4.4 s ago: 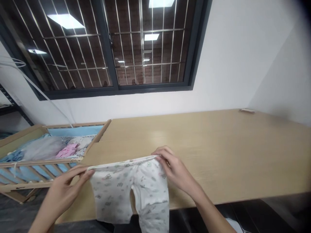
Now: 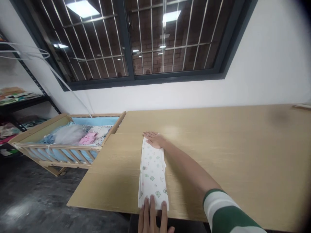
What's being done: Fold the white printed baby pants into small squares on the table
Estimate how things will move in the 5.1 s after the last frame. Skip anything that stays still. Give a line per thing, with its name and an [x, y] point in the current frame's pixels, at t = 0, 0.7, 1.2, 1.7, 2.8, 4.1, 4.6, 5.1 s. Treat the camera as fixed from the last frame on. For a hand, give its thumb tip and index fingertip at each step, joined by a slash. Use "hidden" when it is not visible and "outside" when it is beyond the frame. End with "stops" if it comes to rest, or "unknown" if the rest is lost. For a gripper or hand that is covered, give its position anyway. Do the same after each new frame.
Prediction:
white printed baby pants: [153, 172] [154, 171] [160, 176] [157, 158] [156, 160] [155, 151] [156, 147] [156, 146]
left hand: [170, 220]/[163, 200] [146, 216]/[154, 208] [141, 205]/[150, 198] [149, 140]/[151, 142] [164, 186]/[158, 169] [147, 161]/[147, 159] [145, 144]/[145, 142] [160, 150]/[155, 141]
right hand: [146, 140]/[143, 134] [169, 221]/[161, 204] [177, 205]/[170, 202] [163, 141]/[160, 141] [148, 147]/[145, 140] unknown

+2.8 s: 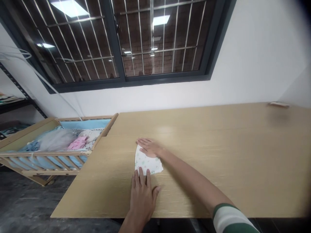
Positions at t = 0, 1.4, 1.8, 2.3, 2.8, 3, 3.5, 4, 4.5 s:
white printed baby pants: [147, 161] [146, 152] [147, 148] [147, 147] [147, 147] [146, 148] [149, 145] [151, 154] [150, 150]
left hand: [155, 186]/[149, 169] [138, 162]/[138, 161] [137, 145]/[137, 143] [151, 151]/[146, 141] [148, 153]/[144, 143] [148, 156]/[144, 145] [142, 148]/[144, 146] [145, 154]/[144, 151] [160, 171]/[162, 165]

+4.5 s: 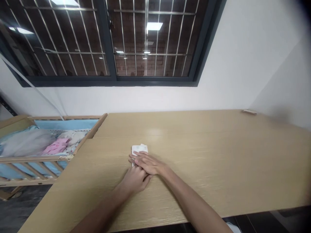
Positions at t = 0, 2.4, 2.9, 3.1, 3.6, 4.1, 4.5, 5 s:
white printed baby pants: [140, 153] outside outside outside [142, 218] [143, 192] [142, 178] [143, 178]
right hand: [135, 161]/[128, 158] outside outside/[122, 213] [145, 209]/[140, 205] [164, 165]/[159, 166] [157, 150]/[154, 148] [154, 138]/[152, 137] [153, 138]/[153, 137]

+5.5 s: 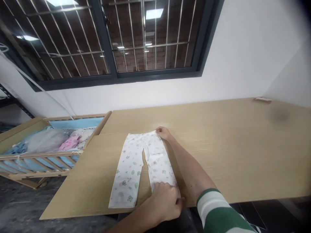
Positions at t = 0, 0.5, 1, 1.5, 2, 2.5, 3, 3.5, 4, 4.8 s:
white printed baby pants: [144, 167] [137, 169] [116, 175] [107, 176] [105, 172] [105, 172] [105, 172] [125, 177] [130, 169] [135, 154]
left hand: [184, 199]/[174, 200] [161, 189]/[164, 202] [113, 198]/[112, 215] [117, 205]/[117, 200] [139, 219]/[135, 199] [140, 217]/[134, 198] [141, 207]/[138, 191] [122, 218]/[132, 208] [116, 182]/[126, 174] [144, 167]/[139, 159]
right hand: [156, 131]/[156, 131] [154, 130]/[155, 128] [130, 131]/[130, 128] [118, 138]/[119, 134] [118, 191]/[109, 179] [127, 142]/[126, 135] [135, 141]/[131, 134] [148, 212]/[140, 205] [148, 174]/[142, 167] [132, 156]/[127, 146]

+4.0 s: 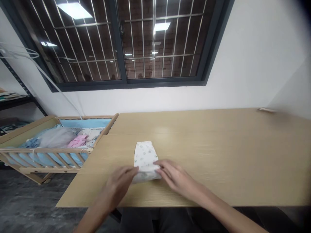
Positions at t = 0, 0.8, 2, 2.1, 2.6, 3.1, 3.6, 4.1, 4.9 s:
white printed baby pants: [146, 163] [144, 154] [144, 154] [146, 155] [146, 149] [145, 146] [145, 146] [145, 147] [151, 145]
left hand: [129, 176]/[138, 170] [151, 167]/[146, 160] [139, 170]/[142, 168] [137, 168]/[141, 167] [138, 154]/[137, 154] [137, 144]/[136, 141] [150, 150]/[144, 141] [148, 150]/[144, 141] [146, 144]/[146, 143]
right hand: [158, 171]/[152, 164] [141, 155]/[136, 146] [146, 164]/[144, 157] [150, 176]/[146, 161] [152, 149]/[149, 149] [153, 141]/[154, 137] [146, 149]/[143, 142] [149, 149]/[147, 141] [155, 136]/[159, 133]

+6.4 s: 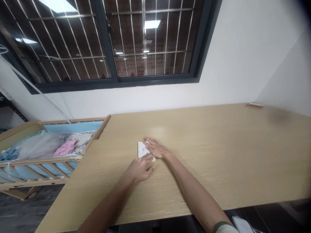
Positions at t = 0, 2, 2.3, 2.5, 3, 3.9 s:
white printed baby pants: [145, 151] outside outside outside [132, 229] [150, 177]
right hand: [146, 147]/[142, 142] [121, 223]/outside unknown

